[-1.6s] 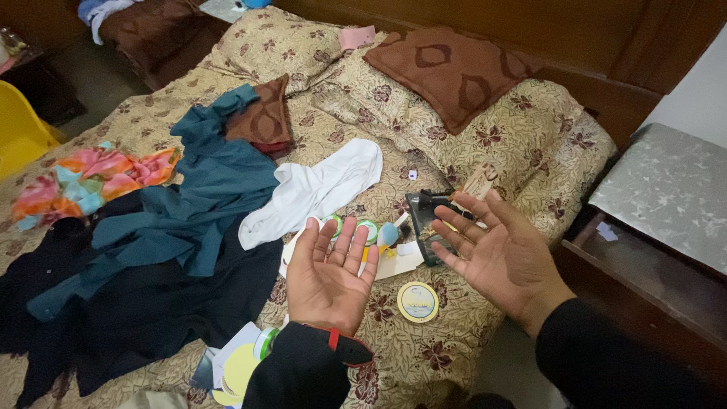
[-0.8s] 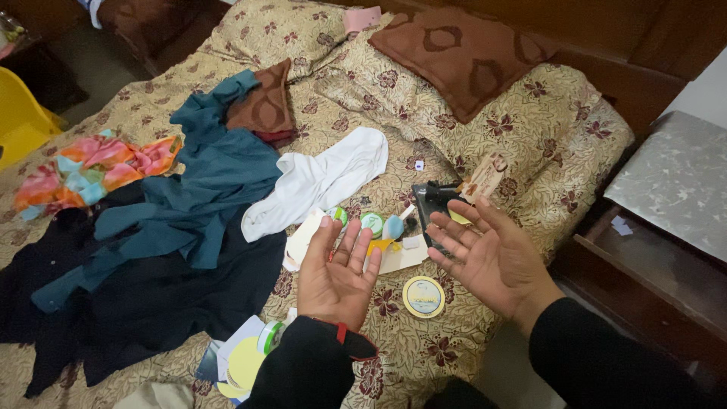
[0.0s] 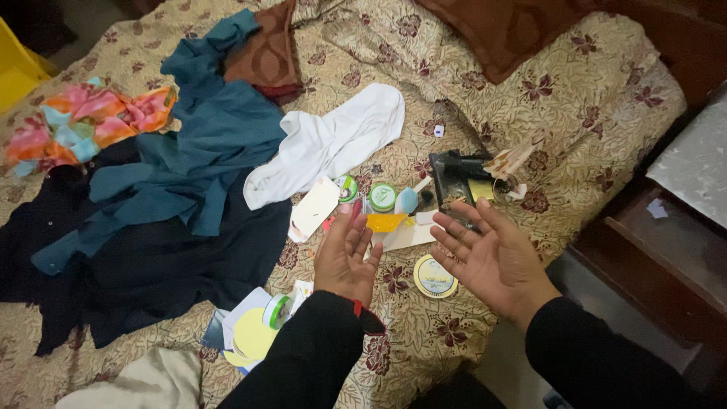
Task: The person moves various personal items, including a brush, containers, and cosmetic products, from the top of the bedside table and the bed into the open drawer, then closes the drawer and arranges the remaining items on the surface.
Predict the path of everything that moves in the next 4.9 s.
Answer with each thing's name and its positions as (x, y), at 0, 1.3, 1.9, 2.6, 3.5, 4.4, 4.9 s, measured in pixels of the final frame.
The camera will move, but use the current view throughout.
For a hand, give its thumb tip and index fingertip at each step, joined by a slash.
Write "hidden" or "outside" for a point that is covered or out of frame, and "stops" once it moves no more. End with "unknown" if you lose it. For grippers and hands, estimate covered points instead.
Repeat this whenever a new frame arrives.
white face brush with blue head: (403, 207) (403, 207) (403, 207) (403, 207) (408, 192) (412, 195) (430, 214)
left hand: (341, 210)/(350, 211) (380, 206)/(368, 210) (402, 206)/(384, 199) (403, 207)/(382, 196) (403, 198)/(393, 198) (405, 206)/(404, 198) (424, 227)/(417, 217)
right hand: (484, 202)/(457, 207) (433, 194)/(423, 206) (418, 201)/(417, 207) (411, 202)/(411, 208) (414, 222)/(413, 217) (425, 227)/(422, 223) (447, 260)/(438, 251)

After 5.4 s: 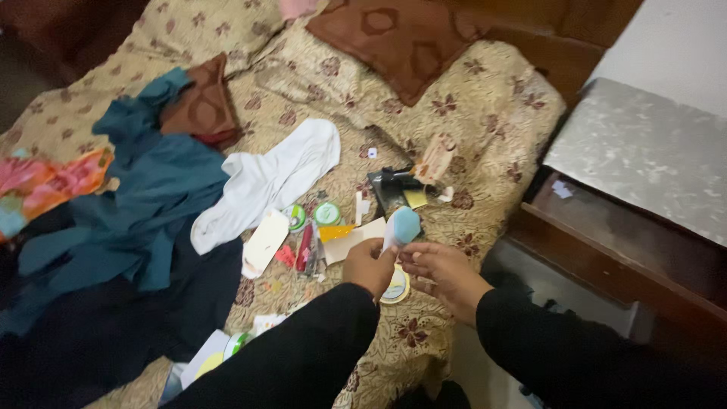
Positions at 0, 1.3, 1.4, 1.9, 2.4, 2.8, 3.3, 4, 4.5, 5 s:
white face brush with blue head: (395, 233) (523, 264) (532, 267) (569, 269) (623, 276) (657, 272) (683, 272) outside outside outside
left hand: (394, 247)/(390, 245) (510, 276)/(507, 279) (520, 278)/(514, 281) (553, 278)/(547, 282) (601, 287)/(587, 291) (628, 286)/(612, 286) (646, 288)/(626, 284) (658, 279)/(628, 279) (709, 261)/(682, 261) (722, 227)/(693, 223)
right hand: (416, 257)/(404, 252) (543, 279)/(524, 281) (549, 279)/(530, 282) (601, 269)/(578, 267) (651, 274)/(625, 270) (693, 269)/(660, 263) (717, 266)/(681, 262) outside outside outside

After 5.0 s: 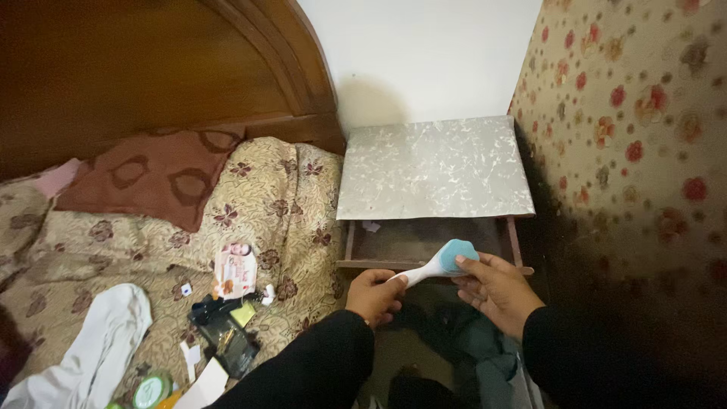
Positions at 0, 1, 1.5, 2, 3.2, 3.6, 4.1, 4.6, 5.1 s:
white face brush with blue head: (438, 265) (456, 211) (462, 212) (474, 224) (488, 250) (484, 263) (477, 248) stops
left hand: (402, 279)/(394, 277) (424, 234)/(419, 237) (430, 233)/(426, 235) (441, 245)/(437, 246) (457, 267)/(457, 268) (448, 297)/(447, 291) (447, 259)/(446, 260) (442, 251)/(442, 252) (403, 249)/(400, 253)
right hand: (463, 258)/(463, 259) (475, 222)/(476, 228) (482, 227)/(480, 232) (492, 241)/(498, 248) (500, 267)/(500, 270) (494, 271)/(496, 274) (500, 266)/(501, 266) (496, 247)/(494, 246) (472, 236)/(475, 238)

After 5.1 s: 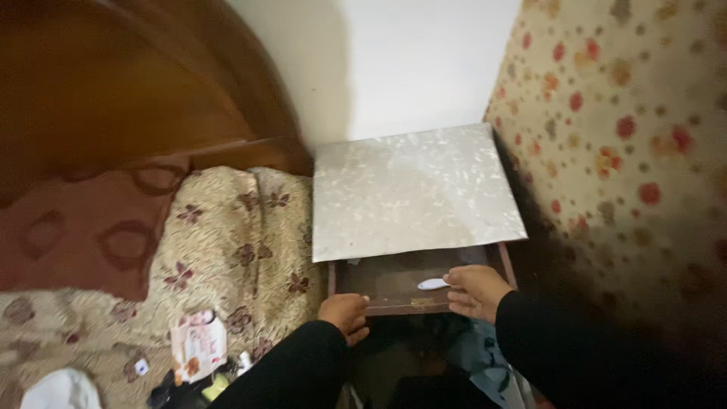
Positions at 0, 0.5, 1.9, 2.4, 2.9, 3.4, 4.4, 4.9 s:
left hand: (365, 298)/(363, 300) (298, 341)/(296, 343) outside outside outside outside outside outside
right hand: (447, 276)/(450, 274) (388, 286)/(390, 282) (254, 404)/(262, 391) outside outside outside outside outside/(280, 402)

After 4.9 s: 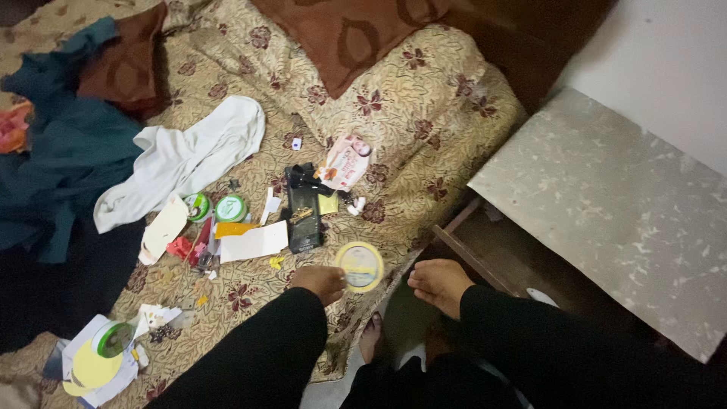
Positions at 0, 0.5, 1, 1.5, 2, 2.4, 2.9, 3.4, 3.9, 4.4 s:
round yellow-rimmed Cooling tin: (359, 267) (429, 266) (480, 281) (523, 292) (551, 300) (530, 290) stops
left hand: (340, 293)/(336, 284) (406, 285)/(405, 280) (463, 277)/(466, 273) (480, 265)/(486, 268) (482, 276)/(481, 272) (466, 276)/(465, 275) (453, 274)/(455, 274) (390, 284)/(392, 284) (345, 294)/(346, 296) (308, 286)/(309, 282)
right hand: (417, 272)/(418, 267) (453, 273)/(455, 264) (511, 292)/(505, 285) (560, 305)/(555, 296) (587, 313)/(583, 308) (600, 338)/(598, 337) (574, 330)/(572, 324) (521, 299)/(517, 296) (460, 282)/(460, 276) (399, 274)/(404, 266)

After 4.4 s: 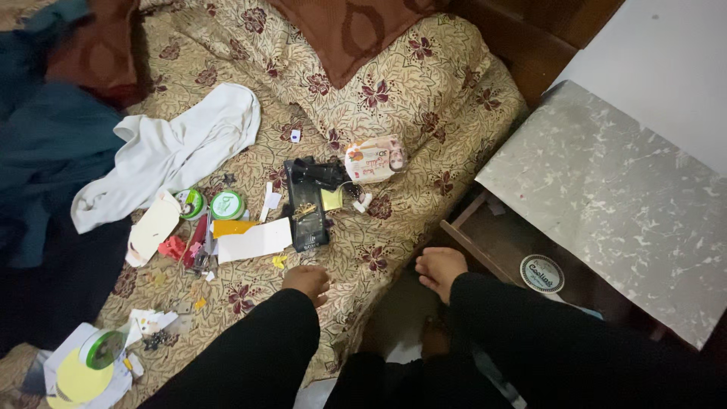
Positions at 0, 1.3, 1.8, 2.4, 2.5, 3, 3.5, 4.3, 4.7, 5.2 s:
small gold hair clip: (304, 210) (304, 210) (304, 210) (304, 210) (299, 206) (293, 213) (293, 223) (427, 250) (473, 261) (502, 275)
left hand: (327, 274)/(327, 270) (285, 212)/(282, 227) (287, 220)/(281, 219) (282, 198)/(284, 202) (281, 197)/(280, 203) (278, 211)/(279, 215) (282, 220)/(289, 219) (429, 238)/(430, 239) (493, 249)/(493, 252) (510, 262)/(506, 264)
right hand: (422, 259)/(425, 251) (364, 227)/(364, 225) (374, 220)/(373, 218) (379, 223)/(381, 218) (380, 221)/(382, 217) (398, 233)/(402, 228) (424, 239)/(423, 230) (463, 252)/(461, 246) (517, 267)/(508, 259) (547, 279)/(541, 275)

